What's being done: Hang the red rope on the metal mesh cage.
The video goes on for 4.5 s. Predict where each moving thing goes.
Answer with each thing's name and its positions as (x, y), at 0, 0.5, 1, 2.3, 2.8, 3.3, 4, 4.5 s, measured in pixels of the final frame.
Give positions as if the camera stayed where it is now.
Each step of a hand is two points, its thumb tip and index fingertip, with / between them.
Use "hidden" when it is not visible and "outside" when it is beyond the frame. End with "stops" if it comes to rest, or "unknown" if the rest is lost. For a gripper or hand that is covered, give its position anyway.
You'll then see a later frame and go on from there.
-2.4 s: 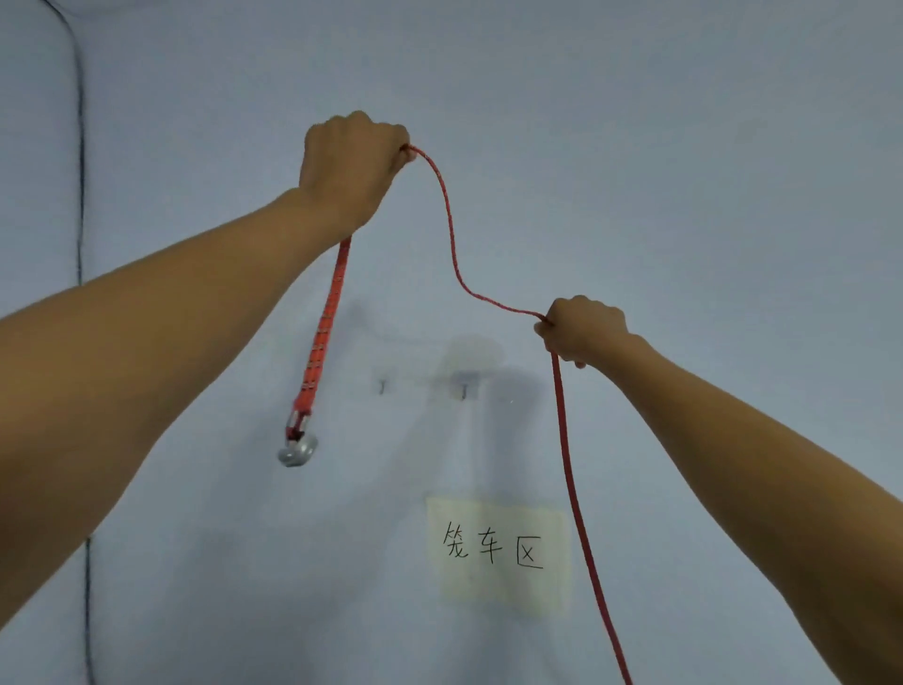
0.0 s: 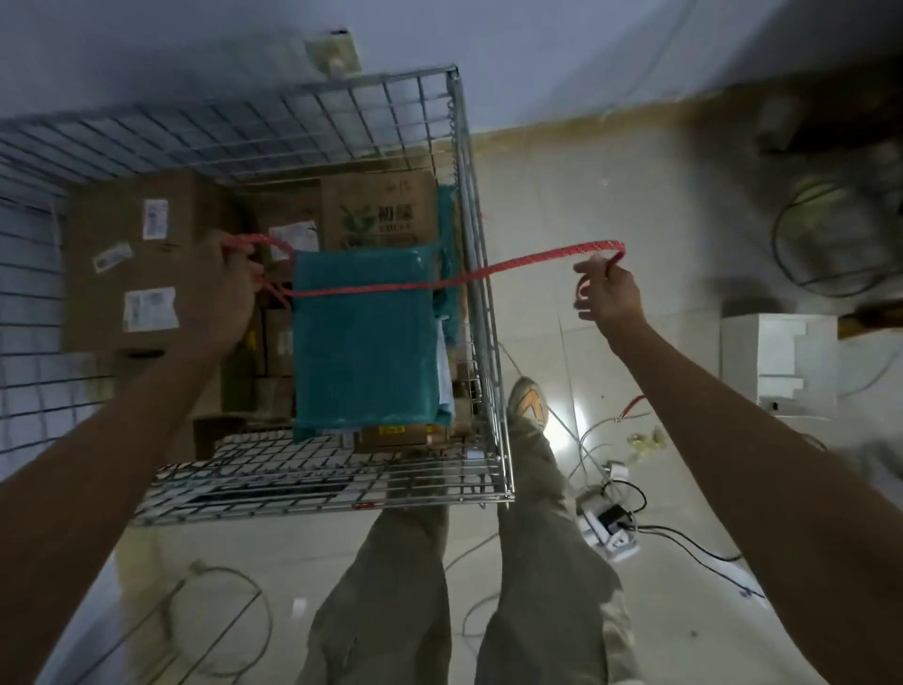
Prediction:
red rope with metal hooks: (423, 285) (453, 277) (454, 278) (455, 270) (452, 274) (219, 255) outside outside
right hand: (597, 252)/(573, 275) (532, 280)/(515, 298) (509, 295)/(503, 300) (538, 273)/(499, 298) (547, 275)/(514, 296) (354, 188)/(386, 246) outside outside

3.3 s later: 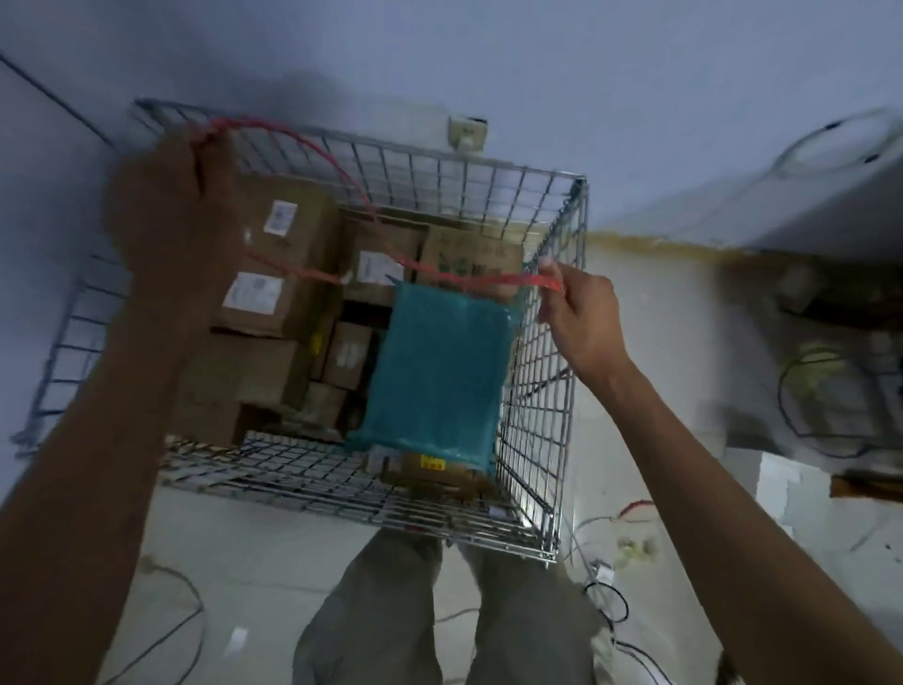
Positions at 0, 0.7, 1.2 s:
red rope with metal hooks: (437, 275) outside outside
left hand: (160, 128)/(182, 149) outside outside
right hand: (548, 257)/(539, 305) outside outside

